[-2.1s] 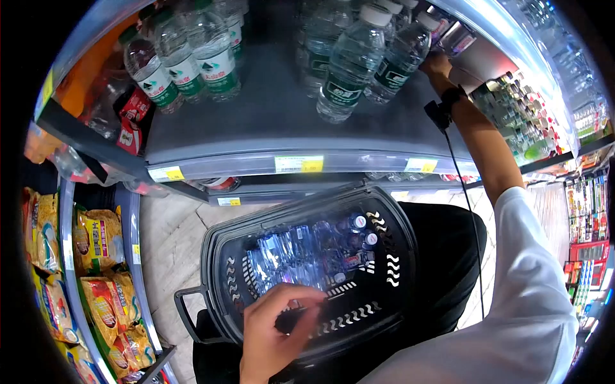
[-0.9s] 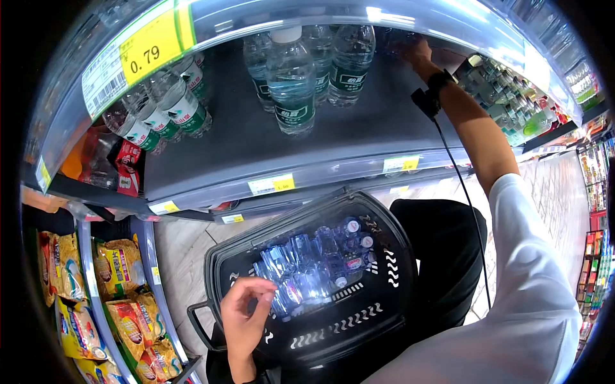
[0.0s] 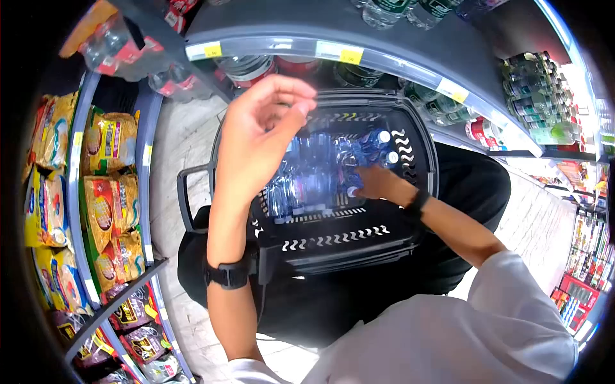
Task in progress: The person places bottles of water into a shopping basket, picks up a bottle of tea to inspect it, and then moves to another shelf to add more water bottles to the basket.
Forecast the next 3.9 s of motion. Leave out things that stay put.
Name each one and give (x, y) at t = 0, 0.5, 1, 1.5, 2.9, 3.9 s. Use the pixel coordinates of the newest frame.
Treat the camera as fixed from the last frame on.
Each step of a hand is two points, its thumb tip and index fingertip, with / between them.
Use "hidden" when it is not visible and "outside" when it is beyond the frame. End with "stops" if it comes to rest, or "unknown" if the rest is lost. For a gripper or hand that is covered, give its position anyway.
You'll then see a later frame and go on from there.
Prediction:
clear blue Ganten water bottle: (348, 171) (360, 164) (415, 150) (452, 119) (489, 18) hidden
left hand: (306, 104)/(310, 91) (330, 138)/(334, 114) (385, 225)/(383, 153) (411, 209)/(412, 142) (389, 189)/(392, 172) (313, 123)/(328, 111)
right hand: (353, 189)/(355, 167) (360, 174)/(368, 161) (485, 130)/(461, 135) (463, 109)/(472, 88) (497, 12)/(501, 9) (367, 148)/(386, 126)

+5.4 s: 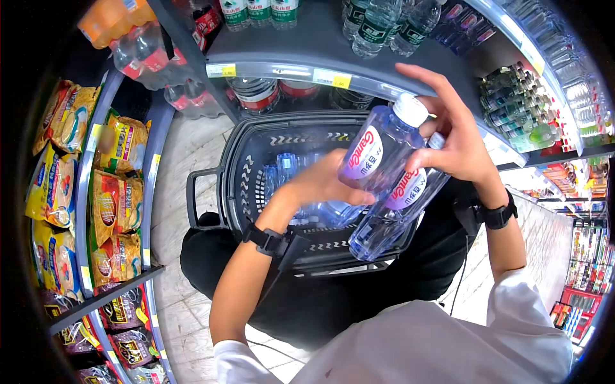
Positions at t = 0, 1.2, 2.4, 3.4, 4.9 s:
clear blue Ganten water bottle: (396, 204) (447, 118) (447, 31) stops
clear blue Ganten water bottle: (377, 154) (369, 158) (350, 125) (408, 134) (457, 41)
left hand: (373, 203)/(380, 166) (385, 184)/(381, 157) (364, 145)/(350, 136) (382, 157)/(362, 113) (329, 123)/(335, 117)
right hand: (407, 174)/(400, 74) (459, 99)/(455, 92) (444, 13)/(462, 20) (413, 135)/(415, 124) (471, 62)/(468, 58)

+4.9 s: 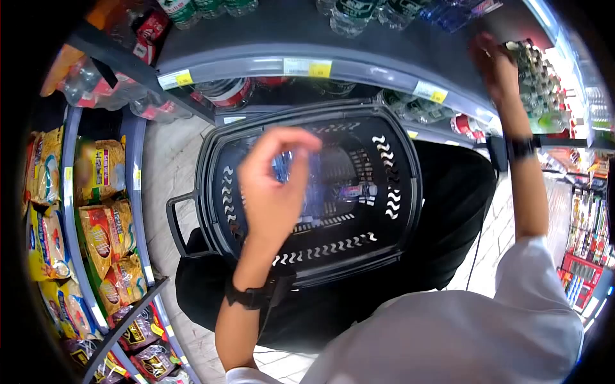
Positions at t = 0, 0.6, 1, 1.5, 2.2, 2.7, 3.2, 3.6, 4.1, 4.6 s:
clear blue Ganten water bottle: (342, 192) (334, 196) (357, 192) (359, 157) (495, 52) (484, 28) (483, 23) stops
left hand: (304, 148)/(312, 141) (215, 140)/(213, 127) (328, 202)/(320, 160) (361, 193)/(339, 143) (362, 202)/(371, 183) (350, 190)/(360, 171) (345, 188)/(354, 170) (342, 188)/(350, 172) stops
right hand: (482, 41)/(477, 34) (347, 200)/(347, 185) (387, 191)/(369, 167) (358, 204)/(359, 148) (481, 43)/(505, 45) (475, 17)/(498, 28) (476, 25)/(491, 23) (482, 22)/(499, 24) outside outside

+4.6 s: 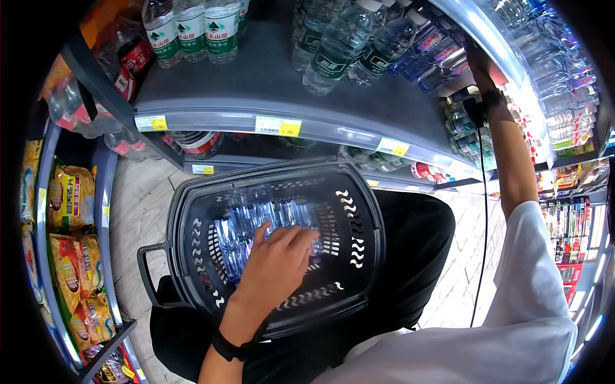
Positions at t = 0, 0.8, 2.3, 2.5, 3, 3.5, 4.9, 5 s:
clear blue Ganten water bottle: hidden (306, 238) (308, 227) (307, 228) (307, 227) (308, 232) (454, 129) (448, 121)
clear blue Ganten water bottle: hidden hidden (291, 226) (289, 227) (290, 227) (286, 231) (317, 292) (314, 285)
clear blue Ganten water bottle: hidden hidden (275, 226) (274, 227) (274, 227) (271, 232) (246, 279) (243, 273)
left hand: (307, 249)/(315, 233) (274, 236)/(275, 221) (294, 230)/(275, 227) (292, 227)/(276, 229) (294, 224)/(273, 228) (292, 229)/(270, 228) (237, 301)/(282, 240) (231, 294)/(277, 233)
right hand: (469, 41)/(475, 37) (462, 102)/(459, 92) (304, 212)/(299, 217) (307, 206)/(299, 215) (307, 208)/(299, 218) (307, 223)/(301, 227) (458, 99)/(439, 108) (453, 91)/(439, 102)

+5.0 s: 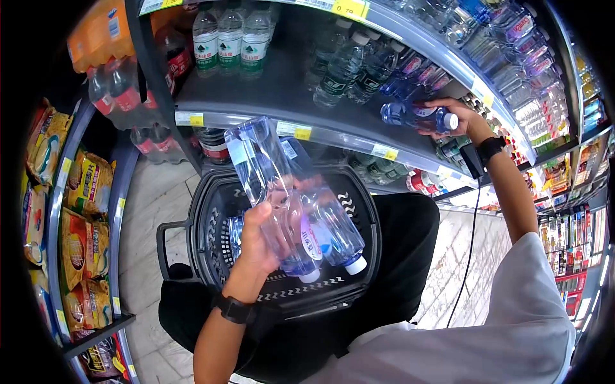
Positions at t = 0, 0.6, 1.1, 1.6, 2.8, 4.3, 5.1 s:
clear blue Ganten water bottle: (418, 116) (407, 99) (403, 96) (406, 90) stops
clear blue Ganten water bottle: (325, 209) (324, 196) (327, 190) (323, 184) (323, 180) (382, 190) (427, 141)
clear blue Ganten water bottle: (275, 198) (277, 193) (282, 189) (279, 187) (276, 180) (302, 204) (320, 203)
left hand: (267, 202)/(299, 178) (269, 191)/(297, 178) (276, 185)/(298, 177) (271, 185)/(297, 172) (272, 182)/(303, 162) (310, 231)/(336, 203) (328, 218)/(338, 199)
right hand: (426, 99)/(417, 109) (428, 72)/(433, 69) (408, 85)/(423, 83) (397, 95)/(413, 86) (343, 208)/(332, 185) (427, 162)/(409, 151) (426, 139)/(427, 127)

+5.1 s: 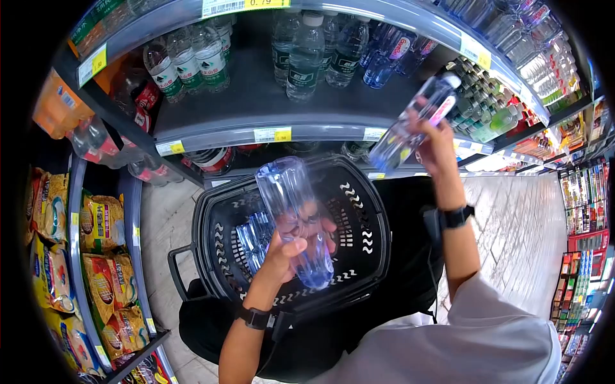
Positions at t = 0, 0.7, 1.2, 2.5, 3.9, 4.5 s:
clear blue Ganten water bottle: (415, 123) (413, 66) stops
clear blue Ganten water bottle: (296, 221) (291, 203) (282, 199) (343, 201) (430, 76) (428, 70)
left hand: (303, 240)/(318, 210) (303, 217)/(302, 193) (285, 204)/(291, 188) (300, 227)/(280, 189) (328, 229)/(330, 210) (288, 219)/(287, 199)
right hand: (415, 119)/(417, 103) (416, 67)/(417, 57) (403, 72)/(407, 69) (396, 186)/(402, 155) (419, 79)/(441, 72) (431, 87)/(439, 79)

